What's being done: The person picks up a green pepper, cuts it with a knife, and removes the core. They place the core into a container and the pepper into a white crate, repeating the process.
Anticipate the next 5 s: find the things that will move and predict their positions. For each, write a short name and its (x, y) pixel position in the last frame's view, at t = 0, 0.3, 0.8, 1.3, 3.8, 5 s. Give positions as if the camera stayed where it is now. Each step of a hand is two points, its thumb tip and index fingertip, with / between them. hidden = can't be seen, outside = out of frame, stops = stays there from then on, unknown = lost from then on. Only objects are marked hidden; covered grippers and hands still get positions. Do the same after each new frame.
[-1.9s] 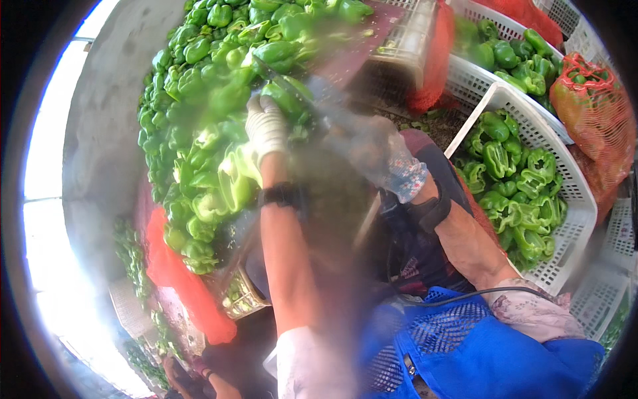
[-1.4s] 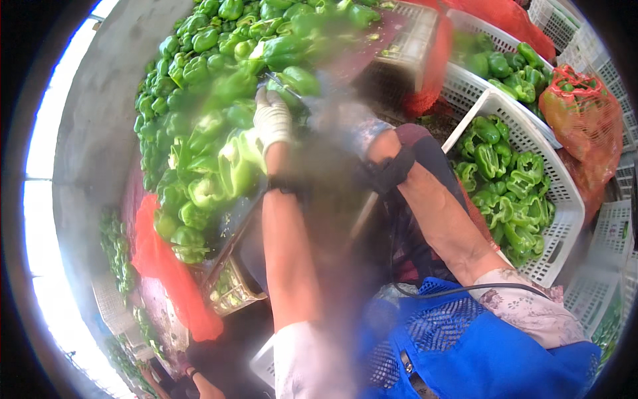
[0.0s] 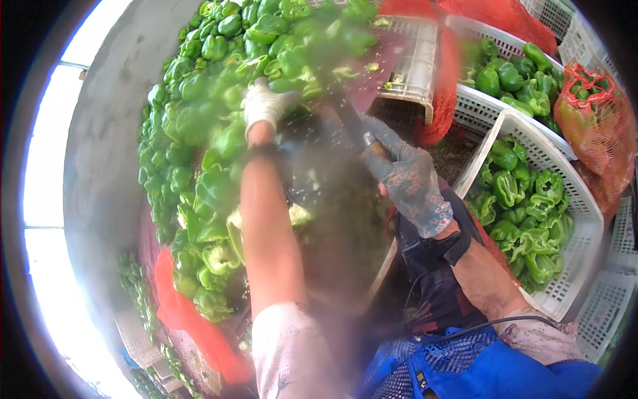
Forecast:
cleaver with wooden handle: (346, 112) (353, 115) (301, 144) (276, 141) (272, 122) (272, 122)
round dark green pepper: (285, 88) (294, 130) (295, 150) (275, 152) hidden hidden
wide green pepper half: hidden hidden hidden hidden (226, 279) (256, 288)
left hand: (298, 93)/(263, 79) (298, 147)/(284, 104) (321, 166)/(279, 135) (295, 161)/(268, 147) (219, 308)/(214, 280) (230, 293)/(244, 258)
right hand: (370, 155)/(365, 128) (369, 150)/(368, 117) (352, 187)/(340, 152) (300, 157)/(285, 148) (149, 330)/(136, 267) (278, 294)/(260, 289)

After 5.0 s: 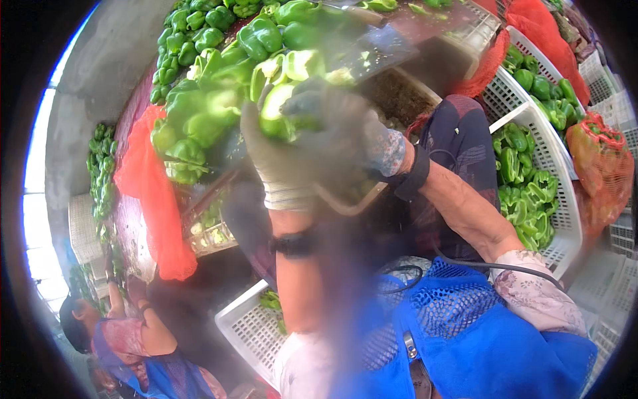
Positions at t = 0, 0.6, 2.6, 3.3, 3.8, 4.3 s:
long green pepper half: hidden hidden (308, 127) (269, 77) (263, 69) (245, 78)
left hand: (248, 104)/(281, 82) (249, 117)/(264, 93) (292, 124)/(282, 98) (277, 81)/(273, 84) (291, 86)/(277, 77) (260, 83)/(261, 80)
right hand: (304, 124)/(292, 104) (334, 69)/(331, 60) (304, 118)/(292, 113) (535, 156)/(536, 139) (529, 248)/(529, 239) (512, 170)/(510, 165)

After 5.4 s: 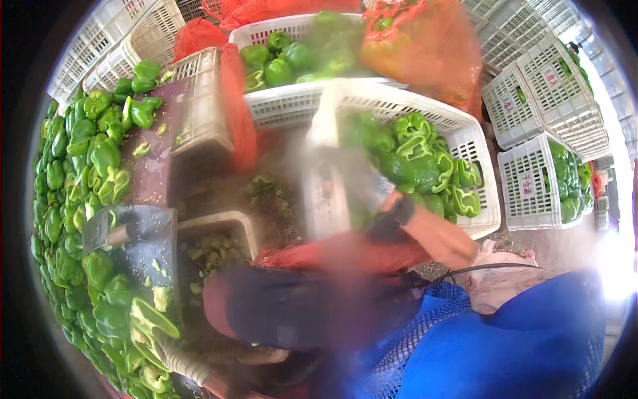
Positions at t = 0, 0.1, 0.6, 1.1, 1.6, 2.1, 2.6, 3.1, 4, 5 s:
long green pepper half: (148, 339) (146, 330) (151, 332) (154, 326) (146, 296) (128, 322) (149, 333) (172, 342) (178, 344) (335, 115)
long green pepper half with stem: (155, 317) (155, 317) (155, 317) (155, 317) (155, 317) (155, 317) (155, 317) (155, 317) (155, 317) (141, 296)
left hand: (157, 323)/(157, 323) (154, 315)/(156, 316) (165, 325)/(158, 323) (154, 309)/(149, 308) (162, 316)/(158, 309) (138, 339)/(132, 326) (143, 346)/(136, 304) (145, 355)/(154, 330) (149, 362)/(154, 347) (159, 299)/(136, 297)
right hand: (320, 157)/(311, 155) (314, 162)/(310, 154) (341, 159)/(331, 155) (306, 157)/(308, 133) (155, 300)/(149, 295) (162, 313)/(160, 312) (173, 332)/(170, 335) (190, 340)/(178, 342) (205, 347)/(197, 344) (352, 127)/(348, 103)

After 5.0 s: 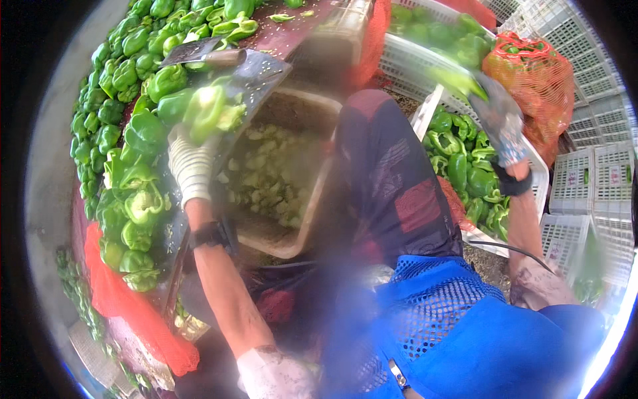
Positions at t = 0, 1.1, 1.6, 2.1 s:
long green pepper half: (459, 82) (478, 121) stops
long green pepper half with stem: (204, 113) (248, 115) (222, 188) (209, 225)
white crate of pepper halves: (474, 170) (481, 152) (464, 153) (464, 153)
left hand: (217, 128)/(194, 116) (236, 161)/(228, 135) (211, 193)/(173, 160) (181, 215)/(200, 181)
right hand: (473, 91)/(478, 75) (404, 98)/(411, 116) (268, 151)/(240, 135) (263, 242)/(222, 210)

